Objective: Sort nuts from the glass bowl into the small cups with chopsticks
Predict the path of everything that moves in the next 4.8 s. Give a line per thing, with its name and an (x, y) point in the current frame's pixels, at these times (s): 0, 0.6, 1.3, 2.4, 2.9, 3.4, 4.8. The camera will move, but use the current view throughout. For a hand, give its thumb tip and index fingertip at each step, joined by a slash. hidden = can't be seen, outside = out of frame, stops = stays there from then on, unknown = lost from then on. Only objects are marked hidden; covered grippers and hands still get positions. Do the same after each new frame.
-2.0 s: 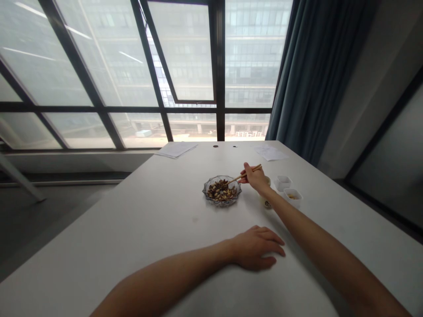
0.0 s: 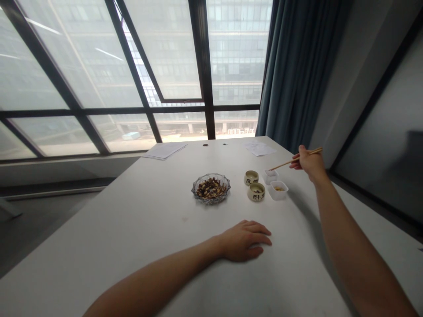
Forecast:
pair of wooden chopsticks: (296, 160) (288, 154) (228, 178) (241, 166) (268, 160) (250, 164) (243, 168)
right hand: (299, 146)/(295, 156) (290, 135)/(285, 151) (221, 168)/(224, 179) (237, 154)/(238, 165) (262, 146)/(264, 158) (245, 152)/(246, 163) (241, 155)/(240, 167)

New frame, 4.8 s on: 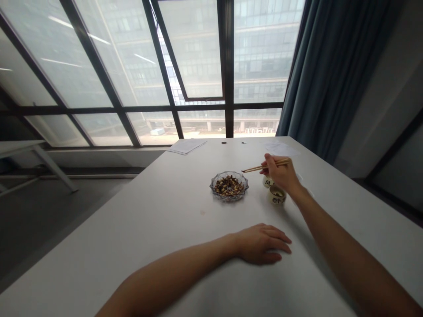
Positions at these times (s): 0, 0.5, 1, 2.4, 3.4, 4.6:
pair of wooden chopsticks: (265, 167) (324, 154) (327, 157) (263, 176) (257, 179) (321, 160)
right hand: (264, 154)/(262, 166) (326, 137)/(319, 152) (328, 143)/(322, 155) (258, 169)/(258, 179) (255, 170)/(252, 180) (319, 146)/(317, 156)

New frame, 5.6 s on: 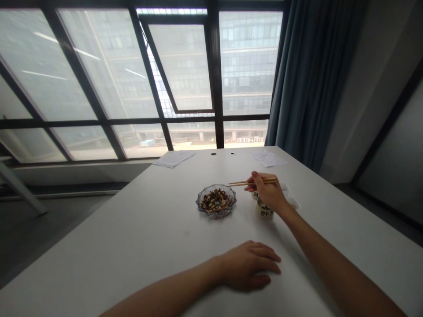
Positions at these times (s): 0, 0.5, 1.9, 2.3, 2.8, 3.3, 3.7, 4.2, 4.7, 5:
pair of wooden chopsticks: (253, 182) (237, 197) (236, 202) (235, 200) (235, 203) (254, 186) (295, 176) (290, 177) (240, 193) (231, 198)
left hand: (270, 287)/(284, 278) (270, 287)/(283, 280) (270, 284)/(282, 281) (270, 285)/(282, 280) (270, 284)/(282, 281) (270, 283)/(282, 280) (271, 283)/(284, 281) (271, 283)/(283, 280) (267, 290)/(277, 292) (255, 293)/(271, 291)
right hand: (251, 172)/(248, 183) (234, 190)/(233, 201) (231, 192)/(233, 203) (234, 191)/(234, 201) (231, 194)/(230, 204) (251, 171)/(249, 184) (286, 164)/(286, 174) (279, 165)/(280, 175) (236, 184)/(235, 193) (227, 192)/(228, 201)

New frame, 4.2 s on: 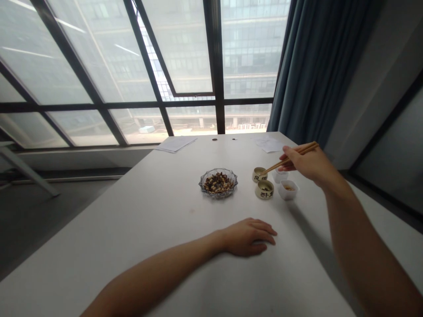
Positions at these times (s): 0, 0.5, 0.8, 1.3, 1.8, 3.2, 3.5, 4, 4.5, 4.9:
pair of wooden chopsticks: (291, 158) (241, 175) (232, 179) (230, 182) (234, 181) (311, 196) (311, 198) (272, 188) (234, 181) (231, 181)
left hand: (266, 250)/(278, 248) (262, 255)/(271, 256) (253, 257)/(266, 256) (246, 262)/(260, 258) (246, 260)/(260, 258) (247, 258)/(260, 256) (247, 259)/(260, 256) stops
right hand: (281, 147)/(281, 157) (237, 166)/(236, 175) (229, 173)/(229, 181) (226, 175)/(227, 184) (231, 172)/(230, 181) (316, 187)/(308, 194) (314, 189)/(305, 195) (275, 181)/(268, 188) (231, 176)/(230, 182) (227, 177)/(227, 184)

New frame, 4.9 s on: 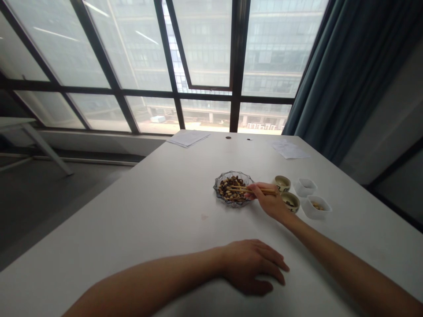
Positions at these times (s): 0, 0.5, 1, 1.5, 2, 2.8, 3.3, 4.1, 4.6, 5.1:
pair of wooden chopsticks: (253, 189) (261, 191) (329, 189) (332, 188) (313, 180) (258, 183) (294, 186) (397, 231) (398, 234) (353, 215)
right hand: (249, 184)/(247, 192) (264, 185)/(258, 189) (330, 179)/(321, 182) (333, 179)/(323, 183) (314, 170)/(303, 175) (255, 176)/(253, 185) (293, 177)/(285, 182) (402, 217)/(383, 222) (399, 219)/(381, 223) unknown

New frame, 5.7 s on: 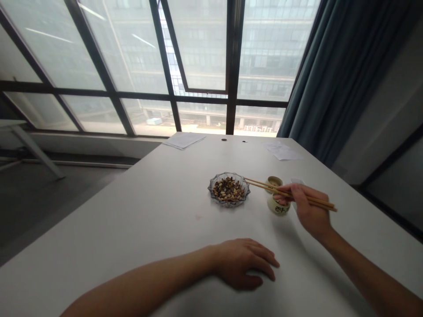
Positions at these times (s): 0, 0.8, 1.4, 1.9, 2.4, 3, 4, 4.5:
pair of wooden chopsticks: (290, 194) (245, 180) (246, 181) (247, 182) (328, 177) (352, 184) (249, 182) hidden
right hand: (290, 185)/(280, 189) (242, 173)/(240, 183) (244, 173)/(242, 183) (246, 174)/(244, 185) (325, 165)/(318, 173) (351, 172)/(344, 180) (246, 178)/(246, 187) unknown

